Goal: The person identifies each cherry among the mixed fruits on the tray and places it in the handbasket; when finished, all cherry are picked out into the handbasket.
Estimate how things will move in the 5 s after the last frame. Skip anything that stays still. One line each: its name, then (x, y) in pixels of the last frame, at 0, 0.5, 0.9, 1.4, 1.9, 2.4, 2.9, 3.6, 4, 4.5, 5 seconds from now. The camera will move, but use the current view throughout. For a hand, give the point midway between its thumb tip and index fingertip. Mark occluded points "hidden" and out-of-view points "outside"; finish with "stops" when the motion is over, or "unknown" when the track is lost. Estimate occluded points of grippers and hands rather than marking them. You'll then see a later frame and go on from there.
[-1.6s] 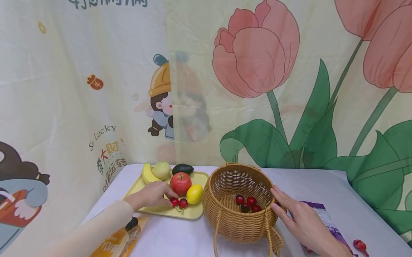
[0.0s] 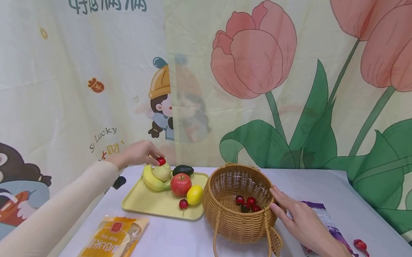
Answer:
red cherry: (161, 161) (205, 163) (235, 179) (244, 192) (241, 200) (236, 207) stops
left hand: (161, 164) (204, 164) (235, 180) (246, 193) (241, 201) (241, 200) (242, 200) (239, 177) (209, 166) (171, 193) (178, 202)

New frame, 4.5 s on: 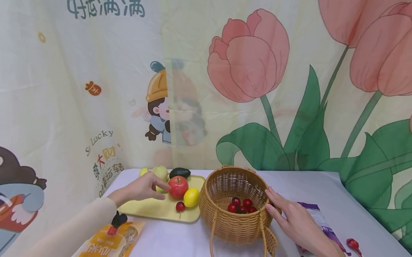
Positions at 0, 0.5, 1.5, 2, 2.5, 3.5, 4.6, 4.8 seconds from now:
red cherry: (180, 207) (180, 207) (181, 208) (181, 207) (180, 207) (196, 174) (244, 192) (244, 196)
left hand: (168, 195) (175, 204) (181, 209) (181, 209) (181, 209) (197, 175) (245, 194) (245, 197)

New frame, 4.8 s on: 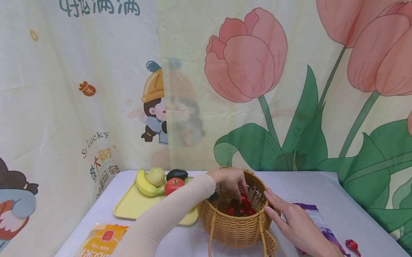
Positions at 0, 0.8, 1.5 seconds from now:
red cherry: (243, 198) (239, 207) (239, 207)

